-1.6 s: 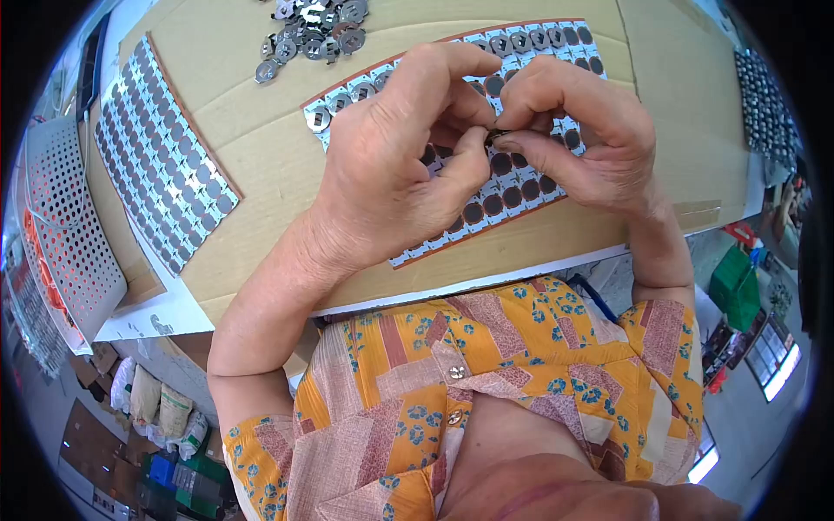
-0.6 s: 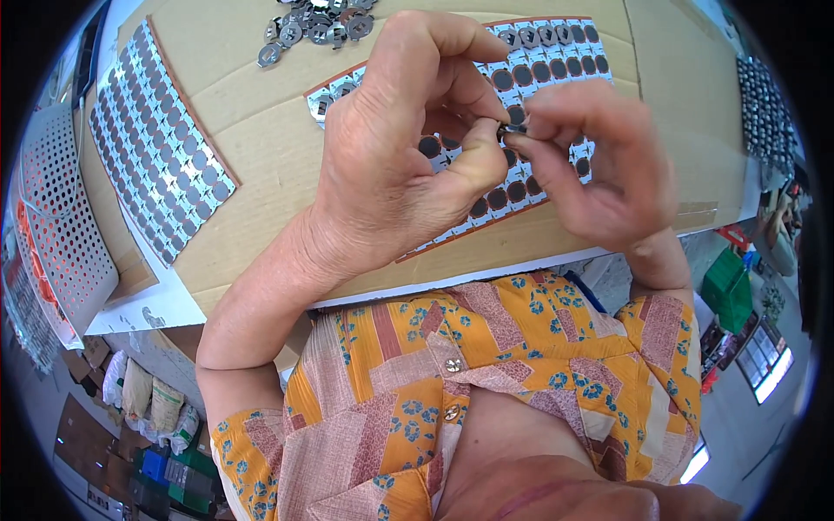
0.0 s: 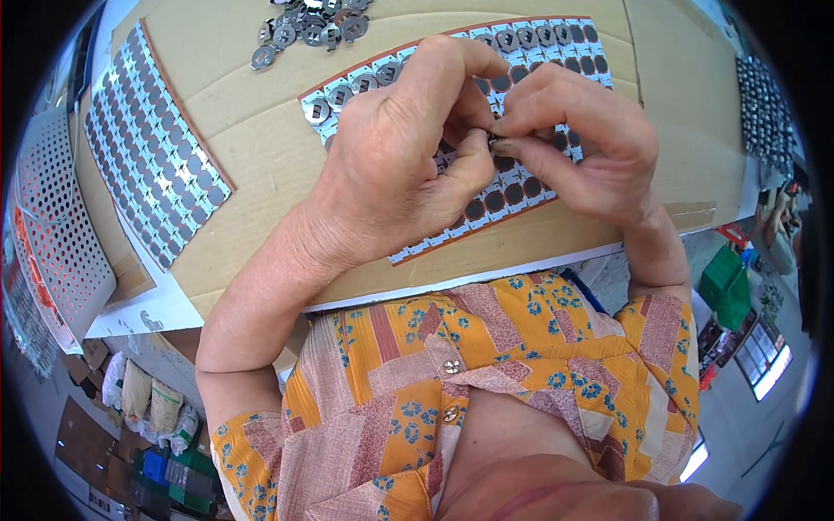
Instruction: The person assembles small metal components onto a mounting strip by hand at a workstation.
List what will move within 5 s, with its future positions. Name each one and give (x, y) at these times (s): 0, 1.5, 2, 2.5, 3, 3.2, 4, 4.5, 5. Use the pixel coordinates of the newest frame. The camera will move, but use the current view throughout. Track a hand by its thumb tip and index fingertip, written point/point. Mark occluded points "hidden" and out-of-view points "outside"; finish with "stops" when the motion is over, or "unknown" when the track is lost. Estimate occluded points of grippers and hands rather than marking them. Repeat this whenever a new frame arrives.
small round metal clip: (496, 139) (544, 150) (523, 99) (582, 34) stops
small round metal clip: (491, 141) hidden (503, 103) (504, 125) (506, 131) (506, 128) (499, 115) (513, 114) (583, 60)
left hand: (464, 132)/(494, 64) (487, 163)/(528, 148) (503, 125)/(502, 81) (491, 137)/(519, 107) (488, 138)/(521, 114) (489, 138)/(520, 114) (488, 128)/(499, 99) (494, 111)/(513, 87) (507, 139)/(514, 101)
right hand: (511, 137)/(510, 122) (547, 127)/(515, 135) (538, 96)/(520, 96) (601, 36)/(593, 29) (593, 35)/(589, 25) (592, 38)/(586, 26) (587, 42)/(581, 32) (560, 97)/(551, 70) (585, 63)/(571, 56)

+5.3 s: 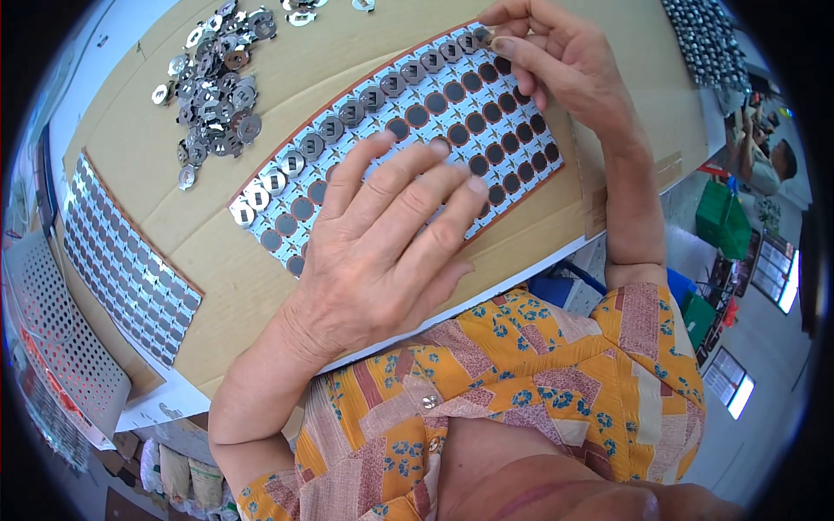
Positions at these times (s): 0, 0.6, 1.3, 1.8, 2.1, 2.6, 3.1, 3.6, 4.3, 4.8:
small round metal clip: hidden hidden hidden outside (439, 102) (412, 170) (300, 215) (290, 224) (305, 231) (305, 231)
left hand: (460, 258)/(472, 188) (446, 268)/(455, 168) (463, 258)/(462, 167) (472, 250)/(469, 161) (424, 161)/(417, 148) (392, 216)/(375, 209) (366, 323)/(368, 293) (364, 332)/(363, 310) (367, 342)/(366, 317) (366, 340)/(368, 317)
right hand: (502, 39)/(483, 41) (495, 39)/(486, 35) (506, 36)/(491, 25) outside (461, 80)/(432, 70) (416, 180)/(386, 157) (315, 215)/(300, 203) (300, 226)/(293, 217) (216, 160)/(193, 160) (205, 173)/(200, 162)

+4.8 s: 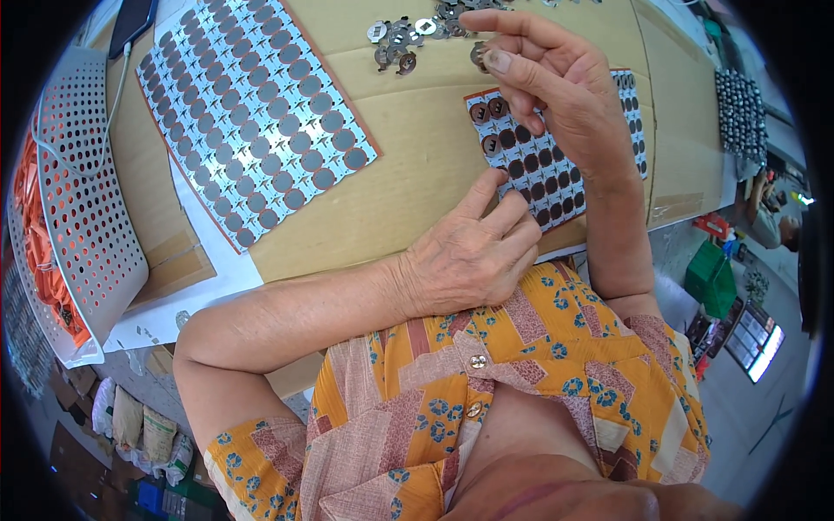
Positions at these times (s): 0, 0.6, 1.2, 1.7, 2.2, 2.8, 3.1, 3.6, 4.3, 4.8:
small round metal clip: (483, 56) (519, 110) (518, 127) (529, 144) (530, 119) (554, 111) stops
small round metal clip: hidden hidden hidden hidden hidden hidden hidden (514, 54) (604, 70) (606, 114)
left hand: (498, 265)/(512, 240) (507, 254)/(518, 236) (516, 246)/(531, 226) (521, 245)/(538, 224) (532, 238)/(542, 224) (547, 234)/(556, 218) (549, 234)/(560, 215) (551, 230)/(559, 216) (567, 231)/(579, 214) (569, 226)/(588, 210)
right hand: (491, 42)/(464, 33) (533, 128)/(525, 111) (555, 143)/(550, 130) (545, 156)/(548, 144) (550, 131)/(555, 117) (568, 91)/(570, 77) (528, 34)/(524, 13) (540, 61)/(547, 52) (615, 75)/(604, 64) (618, 120)/(613, 103)

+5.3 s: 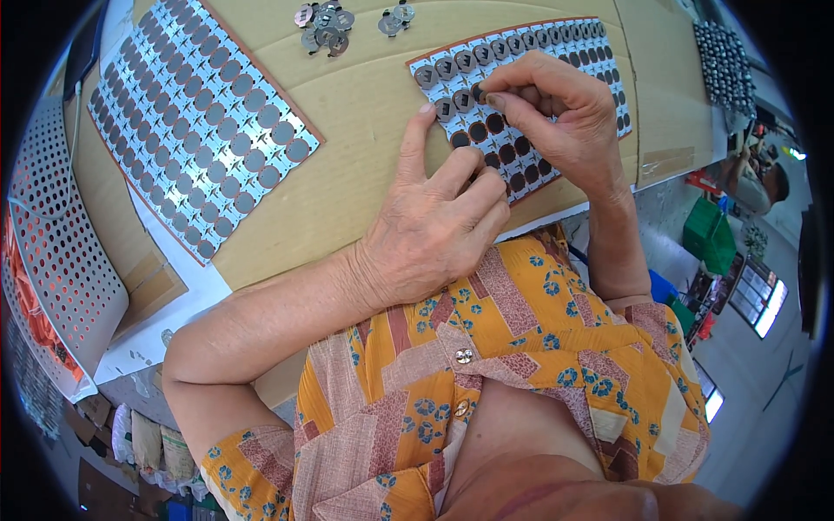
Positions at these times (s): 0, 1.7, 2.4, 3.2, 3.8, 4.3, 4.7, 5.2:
small round metal clip: (481, 92) (431, 101) stops
small round metal clip: hidden (540, 84) (505, 86) (491, 90) (443, 98) stops
small round metal clip: hidden hidden hidden hidden (394, 0) (486, 135) (463, 179) (498, 108)
left hand: (476, 220)/(488, 197) (479, 217)/(493, 198) (481, 221)/(498, 198) (472, 223)/(480, 205) (470, 222)/(479, 205) (468, 165)/(453, 117) (449, 197)/(444, 173) (435, 193)/(439, 151)
right hand: (495, 99)/(492, 89) (543, 92)/(519, 74) (524, 85)/(514, 77) (495, 83)/(488, 74) outside (507, 106)/(465, 94) (479, 182)/(470, 159) (501, 118)/(491, 98)

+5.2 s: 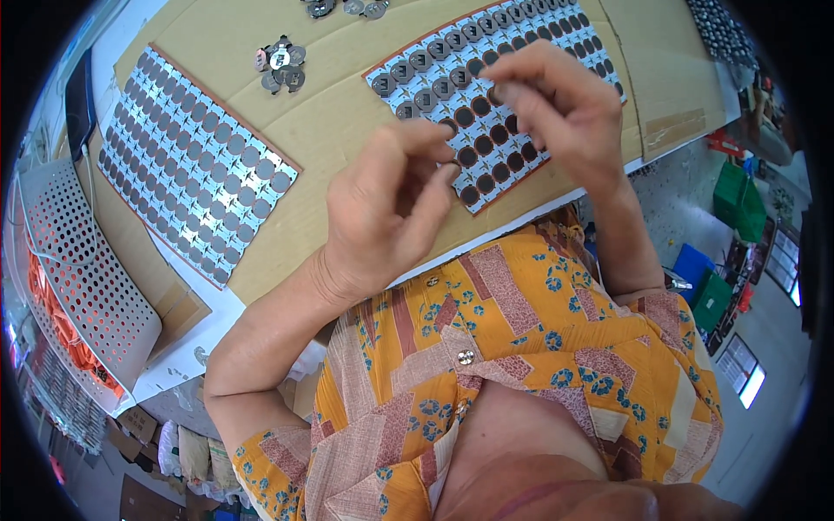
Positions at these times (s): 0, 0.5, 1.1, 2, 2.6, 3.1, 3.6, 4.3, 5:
small round metal clip: (496, 92) (477, 76) (473, 88) stops
small round metal clip: hidden hidden hidden hidden outside outside (428, 128) (416, 131) (414, 125)
left hand: (446, 182)/(444, 142) (471, 222)/(466, 141) (465, 227)/(457, 149) (462, 233)/(459, 155) (459, 237)/(457, 160) unknown
right hand: (502, 101)/(488, 83) (487, 74)/(475, 60) (482, 87)/(481, 83) outside outside outside (437, 96)/(415, 77) (434, 123)/(421, 109) (429, 133)/(425, 122)

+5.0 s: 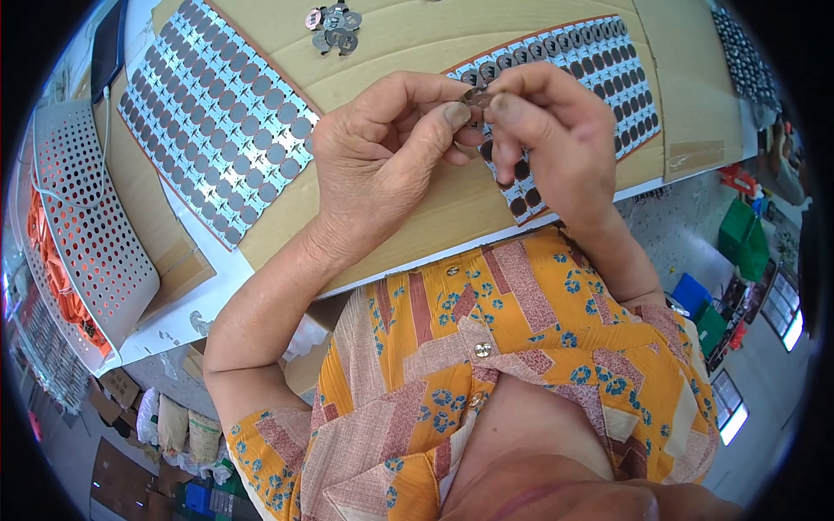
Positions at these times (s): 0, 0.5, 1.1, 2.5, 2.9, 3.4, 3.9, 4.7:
small round metal clip: (478, 98) (500, 101) (553, 89) (547, 73) (547, 73) (547, 73) hidden hidden
small round metal clip: (469, 104) (476, 106) hidden (569, 73) (572, 141) (584, 63) (568, 68) (564, 69)
left hand: (457, 110)/(465, 92) (460, 104)/(466, 90) (477, 124)/(482, 109) (502, 156)/(504, 139) (554, 131)/(549, 127) (575, 204)/(580, 108) (564, 208)/(567, 108) (553, 205)/(561, 111)
right hand: (498, 107)/(495, 95) (524, 92)/(504, 97) (562, 96)/(543, 75) (571, 89)/(563, 66) (571, 129)/(561, 107) (601, 64)/(598, 68) (582, 70)/(573, 62) (574, 63)/(574, 63)

